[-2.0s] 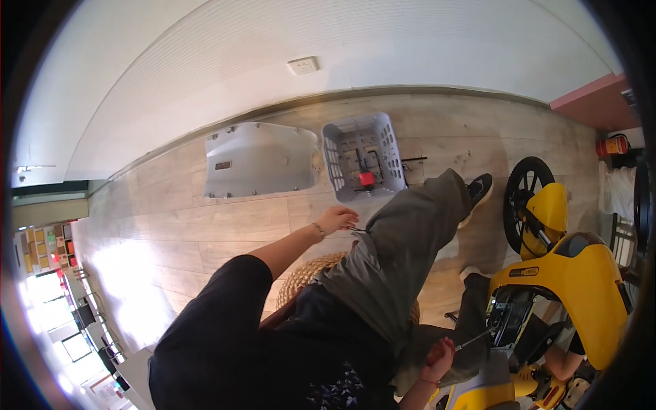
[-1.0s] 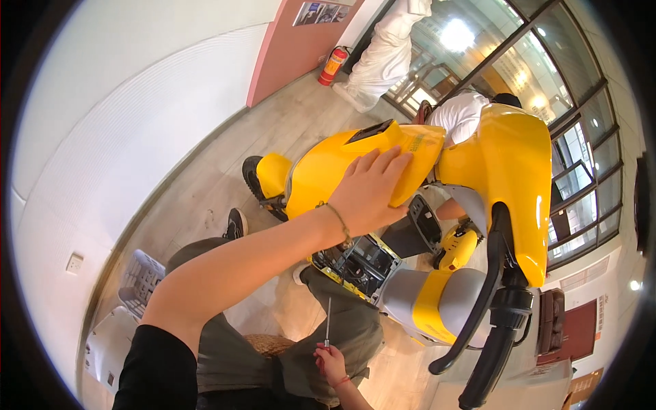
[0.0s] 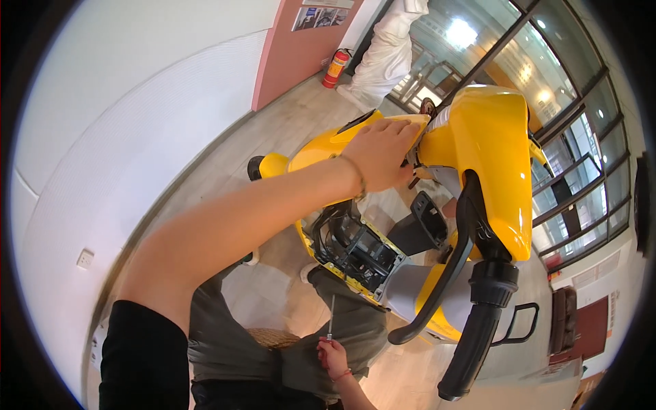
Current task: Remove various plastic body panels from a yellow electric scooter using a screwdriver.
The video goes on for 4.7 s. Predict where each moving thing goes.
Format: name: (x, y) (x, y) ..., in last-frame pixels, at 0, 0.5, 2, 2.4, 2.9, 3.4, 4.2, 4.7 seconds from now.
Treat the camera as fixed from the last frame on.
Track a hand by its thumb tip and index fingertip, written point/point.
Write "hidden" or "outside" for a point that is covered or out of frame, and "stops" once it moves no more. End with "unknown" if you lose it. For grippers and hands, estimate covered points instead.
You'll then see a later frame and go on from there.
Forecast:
red-handled screwdriver: (330, 334) (335, 337) (354, 257) (346, 278) (318, 330) (325, 333) (324, 336) (320, 330)
yellow scooter front fairing panel: (338, 149) (345, 151) (395, 193) (352, 188) (361, 200) (350, 182) (363, 196) (369, 200)
left hand: (405, 162)/(413, 123) (403, 169)/(403, 136) (310, 236)/(297, 211) (298, 228)/(300, 222) (305, 244)/(307, 248) (309, 248)/(307, 255) (307, 246)/(305, 250) (306, 253)/(316, 257)
right hand: (321, 343)/(320, 340) (328, 346)/(327, 342) (351, 270)/(357, 258) (341, 285)/(343, 281) (303, 338)/(309, 336) (313, 342)/(315, 338) (316, 345)/(316, 342) (311, 336)/(311, 334)

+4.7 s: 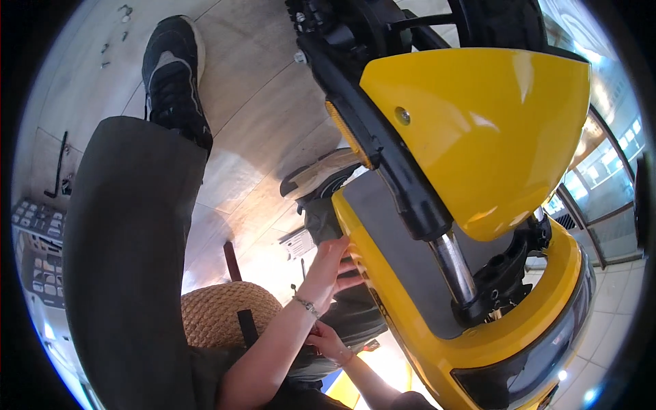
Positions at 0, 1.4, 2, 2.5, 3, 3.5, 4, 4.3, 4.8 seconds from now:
red-handled screwdriver: (314, 330) (344, 313) (382, 360) (397, 348) (374, 325) (370, 331) (366, 338) (351, 345) (367, 337)
yellow scooter front fairing panel: (492, 364) (488, 276) (508, 171) (486, 164) (527, 181) (476, 280) (569, 357) (572, 368) (563, 379)
left hand: (344, 235)/(354, 244) (316, 199)/(334, 208) (312, 170)/(318, 177) (309, 156)/(317, 161) (271, 242)/(274, 231) (415, 409)/outside (483, 394)/(533, 401) (477, 399)/(520, 405) (471, 400)/(491, 405)
right hand: (304, 340)/(302, 333) (336, 329)/(341, 317) (366, 371)/(379, 357) (384, 361)/(386, 344) (364, 340)/(364, 318) (370, 329)/(367, 302) (354, 370)/(343, 349) (335, 391)/(335, 344) (352, 357)/(341, 343)

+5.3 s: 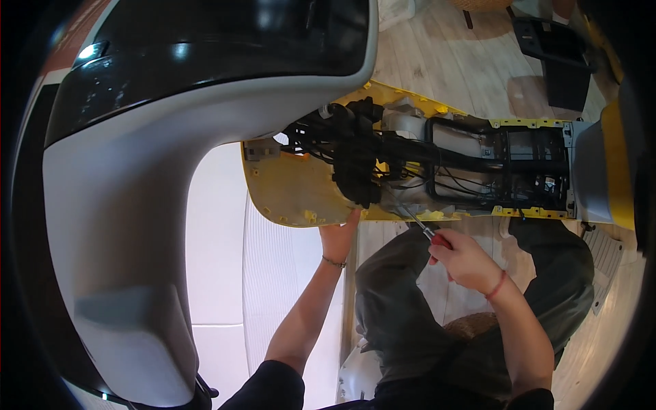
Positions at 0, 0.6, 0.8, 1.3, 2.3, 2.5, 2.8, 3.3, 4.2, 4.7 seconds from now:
red-handled screwdriver: (425, 231) (392, 241) (380, 238) (353, 241) (293, 245) (277, 236) (263, 230) (315, 215) (249, 156) (216, 194)
yellow scooter front fairing panel: (318, 169) (315, 183) (321, 178) (337, 213) (325, 151) (324, 151) (322, 150) (342, 142) (385, 134) (380, 136)
left hand: (357, 210)/(346, 201) (293, 202)/(265, 161) (294, 197)/(281, 162) (315, 200)/(296, 154) (321, 204)/(262, 156) unknown
right hand: (437, 249)/(436, 249) (408, 284)/(410, 258) (394, 290)/(398, 254) (368, 328)/(373, 282) (288, 290)/(318, 247) (279, 263)/(295, 228) (268, 245)/(278, 225) (325, 260)/(336, 245) (296, 180)/(319, 187) (289, 183)/(301, 195)

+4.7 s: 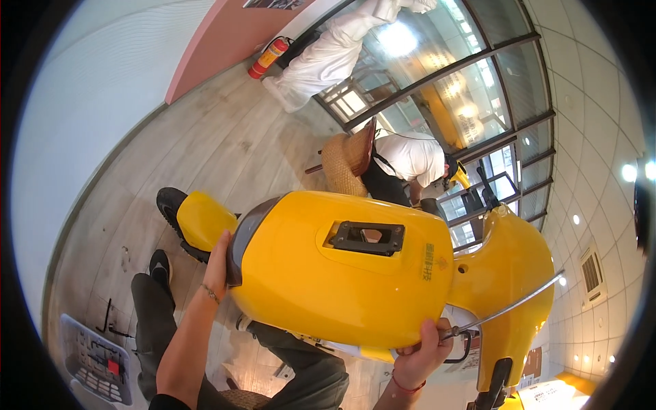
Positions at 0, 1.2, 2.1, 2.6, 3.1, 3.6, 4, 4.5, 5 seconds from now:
red-handled screwdriver: (472, 326) (471, 325) (476, 323) (483, 327) (420, 366) (374, 370) (375, 369) (376, 369) (380, 376)
yellow scooter front fairing panel: (343, 269) (342, 268) (345, 265) (341, 263) (324, 251) (366, 271) (353, 314) (314, 313) (336, 303)
left hand: (223, 230)/(238, 234) (236, 215)/(249, 224) (240, 214)/(250, 225) (234, 209)/(245, 218) (211, 226)/(220, 231) (308, 316)/(310, 292) (427, 279)/(443, 252) (387, 248)/(385, 232) (407, 268)/(410, 253)
right hand: (430, 320)/(425, 327) (438, 317)/(428, 324) (445, 313)/(434, 313) (448, 317)/(436, 314) (393, 366)/(397, 351) (370, 393)/(372, 379) (371, 392)/(370, 379) (373, 389)/(371, 379) (378, 394)/(376, 382)

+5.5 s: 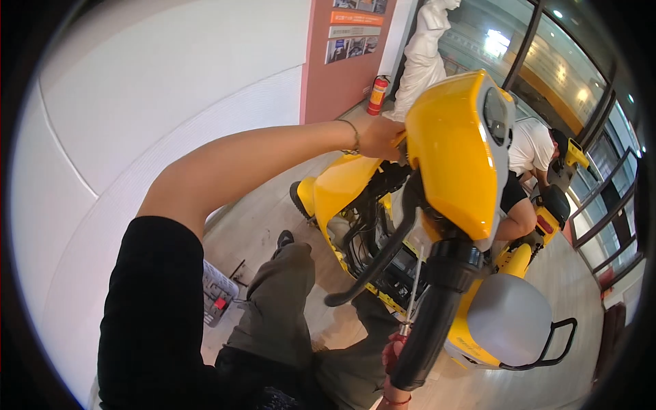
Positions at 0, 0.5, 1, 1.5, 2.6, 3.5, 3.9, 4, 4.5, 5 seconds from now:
red-handled screwdriver: (408, 320) (404, 300) (400, 235) (395, 216) (359, 278) (354, 272) (345, 276) (345, 274) (342, 275) (357, 269)
yellow scooter front fairing panel: (346, 187) (374, 269) (367, 172) (353, 168) (316, 147) (308, 144) (304, 145) (302, 142) (308, 144) (308, 144)
left hand: (394, 153)/(399, 145) (365, 158)/(383, 148) (327, 168)/(334, 137) (308, 194)/(305, 171) (315, 233)/(309, 225) (319, 245)/(318, 238) stops
right hand: (400, 343)/(400, 335) (393, 324)/(403, 310) (400, 246)/(401, 241) (394, 218)/(393, 216) (365, 292)/(363, 285) (357, 286)/(358, 278) (347, 294)/(349, 284) (347, 293)/(351, 282) (348, 287)/(343, 282) (362, 280)/(362, 274)

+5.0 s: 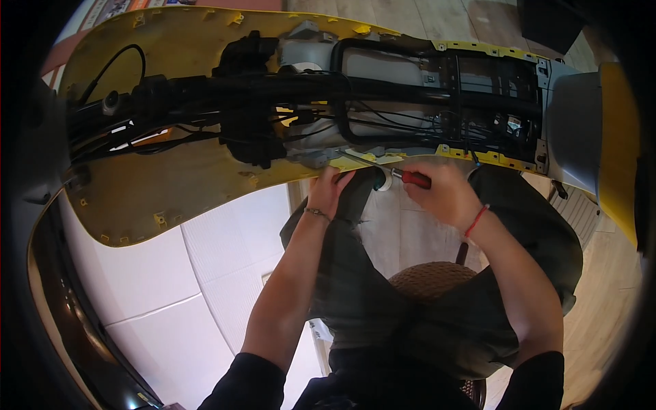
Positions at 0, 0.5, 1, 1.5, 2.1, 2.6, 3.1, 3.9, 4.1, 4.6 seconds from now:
red-handled screwdriver: (392, 171) (404, 144) (392, 137) (385, 133) (398, 157) (382, 180) (394, 146) (378, 177) (400, 169) (408, 152)
right hand: (412, 184)/(409, 169) (432, 152)/(425, 140) (420, 127)/(417, 121) (409, 122)/(407, 120) (413, 163)/(411, 156) (402, 205)/(398, 183) (418, 154)/(411, 144) (392, 193)/(394, 179) (421, 187)/(420, 171) (436, 167)/(432, 155)

